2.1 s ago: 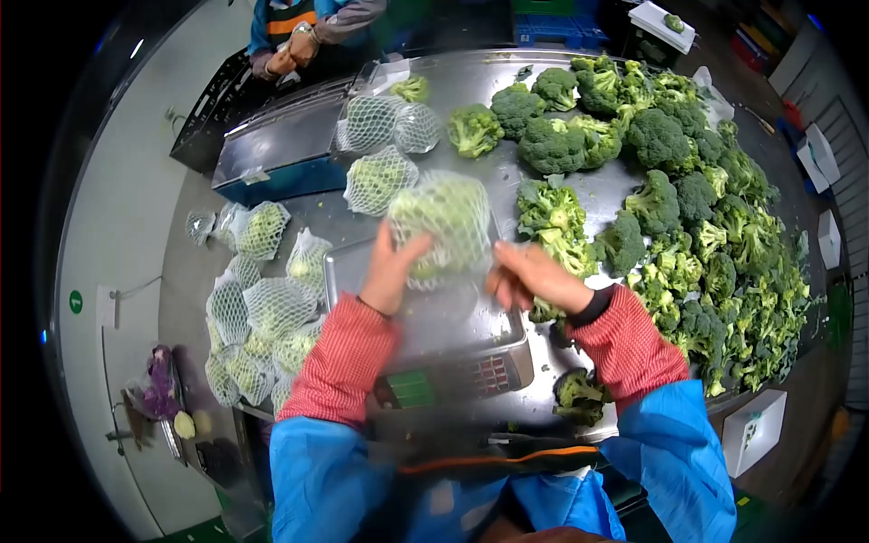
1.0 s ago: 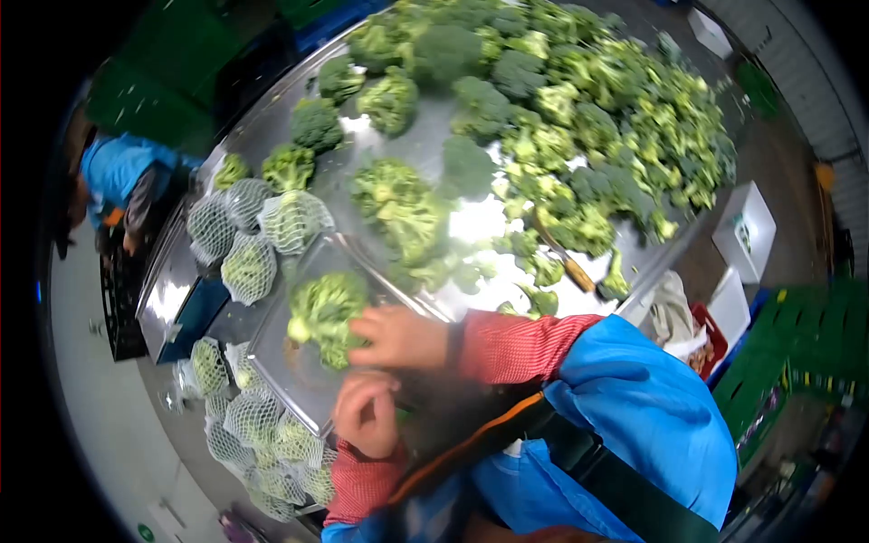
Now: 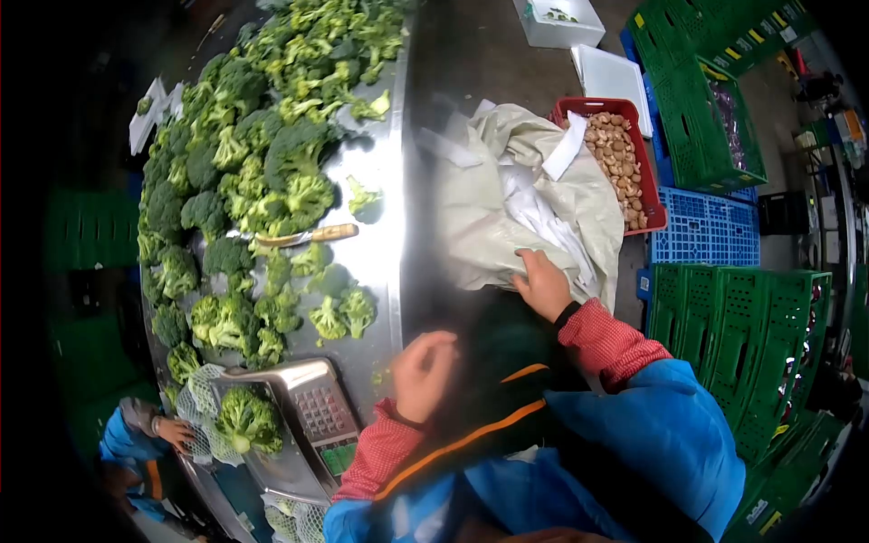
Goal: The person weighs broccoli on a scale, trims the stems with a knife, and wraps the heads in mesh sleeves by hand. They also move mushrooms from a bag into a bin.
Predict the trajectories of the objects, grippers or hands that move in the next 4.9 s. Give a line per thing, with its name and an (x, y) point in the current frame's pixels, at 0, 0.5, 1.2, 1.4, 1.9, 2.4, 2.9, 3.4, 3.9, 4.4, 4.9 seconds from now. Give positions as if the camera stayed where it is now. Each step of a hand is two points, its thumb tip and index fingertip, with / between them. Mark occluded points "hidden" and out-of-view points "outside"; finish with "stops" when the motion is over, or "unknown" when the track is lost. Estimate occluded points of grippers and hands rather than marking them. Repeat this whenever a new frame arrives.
bunch of white foam sleeves: (536, 210) (536, 210) (531, 244) (535, 247) (489, 113) (237, 112) (232, 149) (250, 121) stops
white foam mesh sleeve: hidden hidden hidden hidden hidden hidden hidden (210, 377) (315, 457) (305, 439) (245, 405)
left hand: (448, 344)/(450, 336) (532, 192)/(520, 185) (532, 227)/(524, 233) (538, 236)/(535, 234) (513, 118)/(486, 115) (226, 267)/(225, 273) (277, 323)/(234, 328) (230, 405)/(204, 399) (264, 434)/(262, 415) (309, 473)/(311, 457) (213, 431)/(227, 418)
right hand: (518, 273)/(522, 253) (527, 210)/(537, 193) (532, 250)/(534, 249) (544, 239)/(552, 236) (515, 123)/(514, 96) (223, 124)/(234, 85) (147, 274)/(137, 273) (202, 403)/(191, 397) (247, 440)/(238, 441) (268, 441)/(264, 440) (223, 372)/(241, 373)

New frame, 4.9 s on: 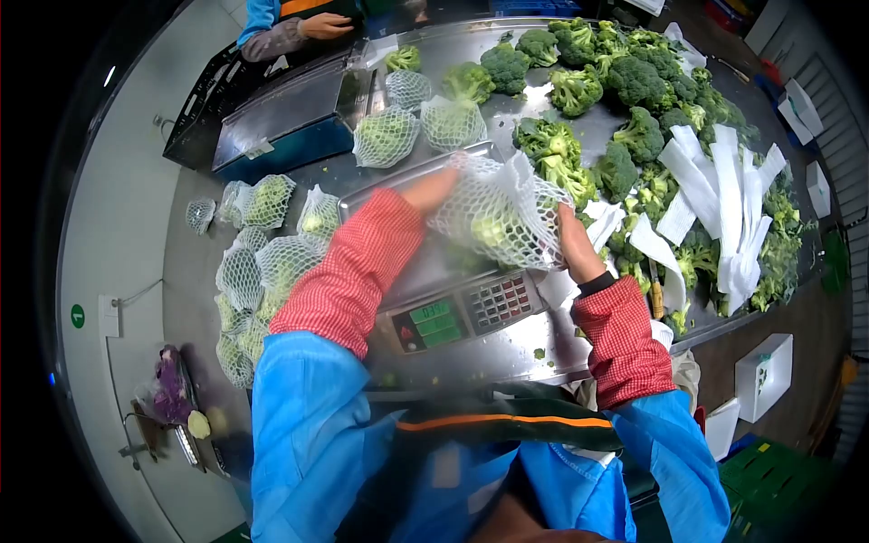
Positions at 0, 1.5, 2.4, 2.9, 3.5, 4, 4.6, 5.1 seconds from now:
broccoli head: (498, 221) (457, 199) (387, 147) stops
broccoli head: (546, 141) (546, 141) (515, 113) (460, 211) (460, 211) (460, 211) (460, 211) (501, 289)
white foam mesh sleeve: (498, 212) (457, 201) (387, 147) stops
white foam mesh sleeve: (603, 224) (603, 224) (603, 224) (574, 269) (570, 313) (497, 347) (470, 217) (503, 287)
left hand: (460, 161)/(472, 179) (405, 214)/(406, 207) (361, 140)/(343, 129) (465, 304)/(473, 294) (566, 267)/(564, 262) (509, 278)/(513, 274) (418, 224)/(404, 220) (432, 255)/(467, 248)
right hand: (564, 206)/(547, 217) (509, 223)/(515, 226) (531, 123)/(544, 109) (577, 249)/(573, 236) (578, 277)/(588, 247) (538, 310)/(534, 303) (526, 188)/(522, 193) (560, 199)/(537, 230)

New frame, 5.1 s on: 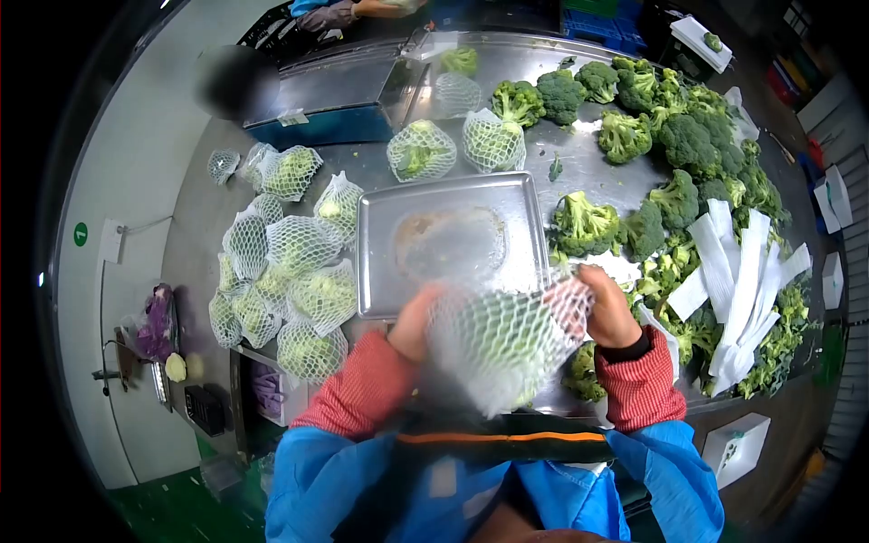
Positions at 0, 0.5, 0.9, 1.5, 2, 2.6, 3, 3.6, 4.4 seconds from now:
broccoli head: (500, 339) (531, 354) (500, 251) (312, 74) stops
broccoli head: (625, 137) (625, 137) (625, 137) (623, 132) (578, 172) (536, 265) stops
white foam mesh sleeve: (502, 339) (530, 354) (499, 252) (312, 74) stops
white foam mesh sleeve: (661, 337) (661, 337) (661, 337) hidden hidden (661, 343) (649, 353) (511, 388) (551, 271)
left hand: (441, 284)/(477, 285) (475, 306)/(506, 308) (453, 219)/(466, 207) (429, 126)/(419, 125) (499, 241)/(509, 228) (571, 382)/(582, 369) (599, 372)/(600, 334) (554, 338)/(559, 335) (492, 254)/(475, 246)
right hand: (582, 264)/(550, 289) (565, 323)/(534, 319) (558, 240)/(522, 251) (630, 141)/(653, 127) (604, 191)/(607, 173) (664, 305)/(682, 301) (663, 319)/(668, 316) (586, 352)/(597, 349) (609, 260)/(606, 260)

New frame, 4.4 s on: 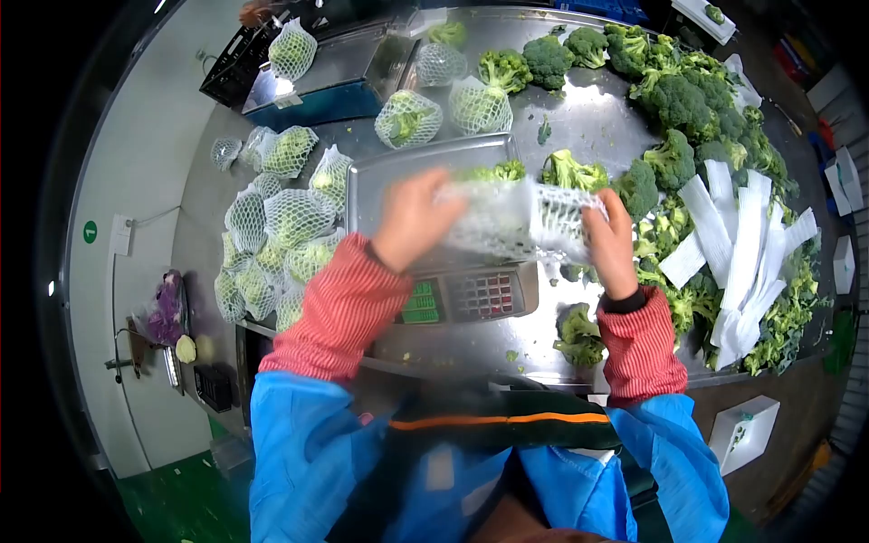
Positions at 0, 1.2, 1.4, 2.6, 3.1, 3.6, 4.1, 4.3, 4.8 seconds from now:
broccoli head: (492, 183) (490, 295) (485, 250) (435, 67) stops
broccoli head: (547, 61) (547, 61) (547, 61) (545, 60) (556, 62) (573, 88) (556, 101) (508, 128) (472, 208)
white foam mesh sleeve: (523, 220) (490, 296) (489, 250) (435, 67) stops
left hand: (462, 204)/(445, 198) (444, 276)/(473, 261) (440, 240)/(467, 234) (413, 107)/(411, 103) (461, 194)/(467, 185) (499, 286)/(509, 277) (509, 273)/(520, 263) (518, 286)/(530, 274) (524, 339)/(534, 326)
right hand: (586, 209)/(583, 209) (539, 292)/(508, 289) (537, 252)/(507, 252) (554, 52)/(578, 52) (529, 90)/(535, 69) (581, 156)/(591, 127) (567, 101)/(568, 78) (537, 132)/(537, 97) (664, 216)/(678, 197)

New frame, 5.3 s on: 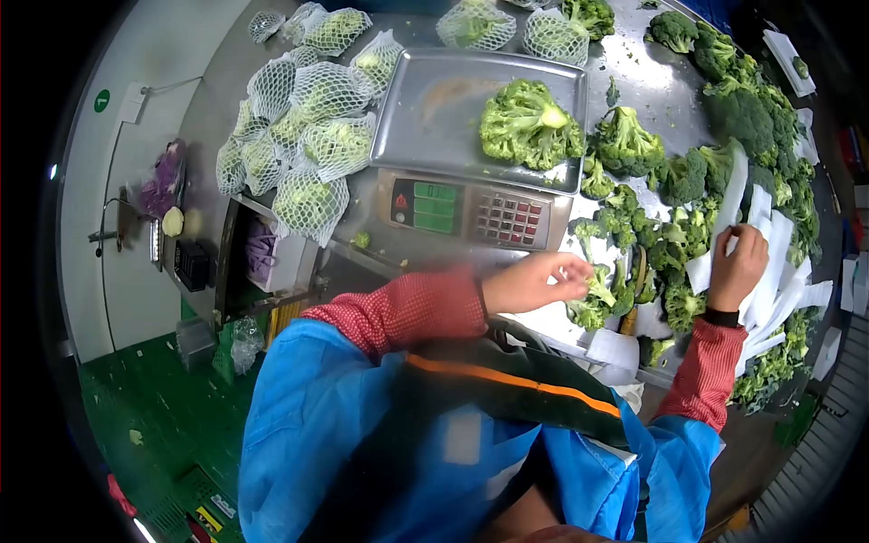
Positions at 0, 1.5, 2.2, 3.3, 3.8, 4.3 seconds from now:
small broccoli floret: hidden (670, 230) (507, 187) (509, 98) hidden hidden
white foam mesh sleeve: (730, 204) (489, 264) (453, 245) (441, 175) (441, 208) (456, 290)
left hand: (581, 293)/(590, 268) (504, 252)/(513, 239) (477, 205)/(478, 175) (439, 134)/(444, 124) (453, 158)/(469, 152) (501, 247)/(515, 242)
right hand: (729, 233)/(734, 232) (661, 231)/(674, 231) (515, 215)/(524, 188) (515, 104)/(519, 98) (512, 151)/(537, 120) (533, 244)/(534, 247)

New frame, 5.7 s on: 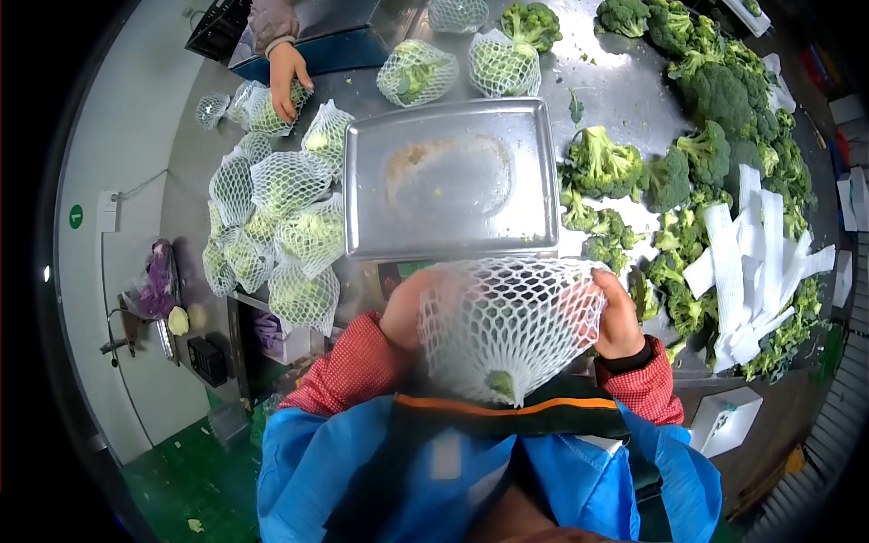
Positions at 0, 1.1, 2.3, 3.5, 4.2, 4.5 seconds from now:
broccoli head: (502, 333) (498, 208) (455, 26) stops
broccoli head: (702, 156) (702, 156) (581, 155) (500, 196) stops
white foam mesh sleeve: (506, 323) (497, 213) (455, 26) stops
white foam mesh sleeve: hidden hidden (742, 264) (559, 341) (538, 294) (502, 155)
left hand: (455, 280)/(477, 279) (475, 185)/(470, 148) (549, 279)/(567, 247) (588, 280)/(593, 273) (486, 282)/(492, 271) (451, 127)/(440, 134)
right hand: (597, 268)/(565, 278) (540, 199)/(551, 181) (610, 151)/(623, 131) (607, 274)/(615, 263) (581, 267)/(555, 241) (579, 146)/(572, 156)

